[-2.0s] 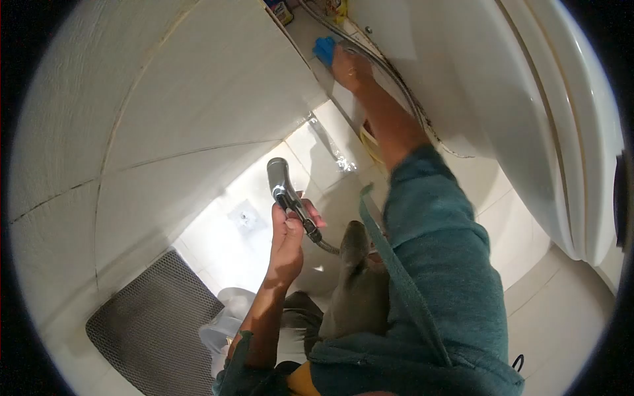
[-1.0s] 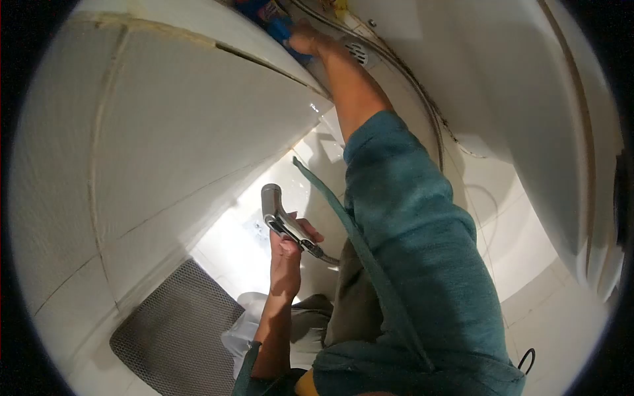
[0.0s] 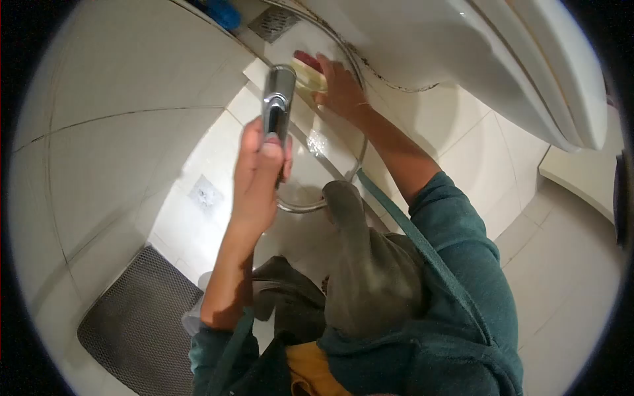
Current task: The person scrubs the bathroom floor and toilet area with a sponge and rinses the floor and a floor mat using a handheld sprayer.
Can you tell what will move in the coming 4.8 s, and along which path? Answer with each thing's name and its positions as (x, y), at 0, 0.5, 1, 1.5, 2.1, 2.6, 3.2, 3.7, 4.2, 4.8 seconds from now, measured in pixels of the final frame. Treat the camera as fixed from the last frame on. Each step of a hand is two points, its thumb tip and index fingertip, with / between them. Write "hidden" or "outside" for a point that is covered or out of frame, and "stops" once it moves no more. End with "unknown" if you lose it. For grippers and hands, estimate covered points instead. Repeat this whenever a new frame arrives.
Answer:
chrome handheld sprayer with hose: (276, 104) hidden (62, 346) (79, 365) (86, 353) (83, 341) (103, 297) (288, 258) (393, 115) (204, 267)
yellow scrub brush with red pad: (309, 72) (305, 54) (274, 71) (265, 9) (240, 3) outside hidden hidden hidden hidden
left hand: (270, 138)/(279, 120) (55, 317)/(46, 238) (72, 354)/(67, 335) (88, 368)/(81, 351) (88, 352)/(85, 334) (86, 346)/(86, 328) (107, 304)/(109, 286) outside/(147, 369) (258, 383)/(259, 368) (252, 388)/(259, 376)
right hand: (317, 94)/(320, 61) (308, 69)/(308, 54) (302, 85)/(307, 62) (284, 37)/(295, 19) (264, 23)/(273, 6) (244, 7)/outside (185, 114)/(186, 86) (318, 342)/(271, 276) (427, 111)/(357, 117) (214, 330)/(232, 274)

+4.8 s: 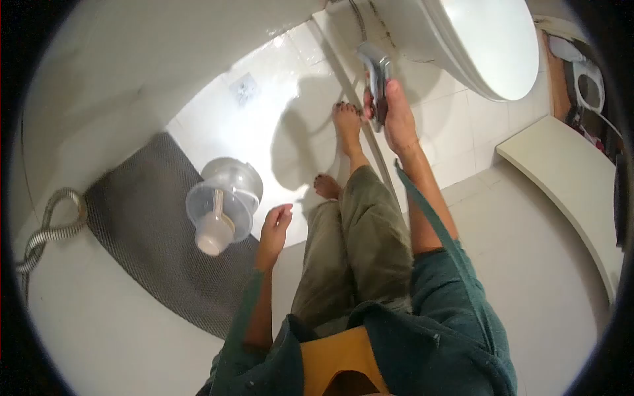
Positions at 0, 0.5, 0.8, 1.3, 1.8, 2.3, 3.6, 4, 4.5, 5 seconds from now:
chrome handheld sprayer with hose: (377, 75) (332, 180) (338, 171) (310, 127) (259, 97) (295, 190) (296, 185) (294, 191) (290, 193) (308, 249)
left hand: (287, 209)/(290, 204) (281, 230)/(285, 224) (287, 231)/(292, 224) (293, 243)/(298, 234) (291, 259)/(295, 249) (299, 263)/(305, 256) (328, 211)/(331, 200) (337, 210)/(336, 201) (330, 207)/(330, 204) (290, 216)/(296, 214)
right hand: (387, 81)/(368, 85) (334, 185)/(340, 173) (340, 176)/(345, 160) (317, 138)/(320, 118) (271, 117)/(273, 92) (295, 194)/(295, 170) (298, 190)/(297, 173) (294, 196)/(294, 177) (292, 199)/(292, 181) (311, 252)/(303, 239)

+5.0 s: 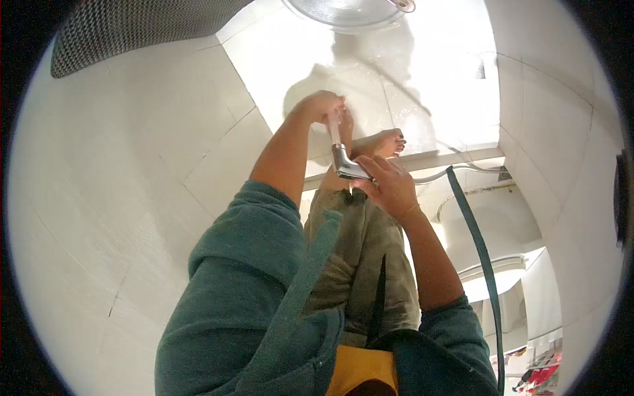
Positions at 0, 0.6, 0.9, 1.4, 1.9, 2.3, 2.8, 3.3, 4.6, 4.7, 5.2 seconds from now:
chrome handheld sprayer with hose: (348, 168) (301, 149) (307, 120) (345, 119) (359, 119) (408, 88) (453, 72) (440, 81) (396, 163) (398, 165) (405, 189)
left hand: (344, 96)/(342, 102) (270, 57)/(270, 67) (256, 64)/(259, 66) (275, 70)/(278, 71) (314, 63)/(317, 66) (329, 66)/(333, 68) (337, 65)/(342, 68) (342, 74)/(346, 77) (369, 107)/(373, 105) (390, 115)/(393, 111) (406, 107)/(405, 100)
right hand: (354, 181)/(361, 157) (312, 155)/(317, 133) (314, 121)/(319, 120) (344, 129)/(353, 117) (368, 132)/(372, 115) (413, 99)/(420, 85) (456, 89)/(465, 74) (447, 97)/(453, 82) (399, 174)/(408, 161) (401, 179)/(411, 166) (407, 198)/(415, 185)

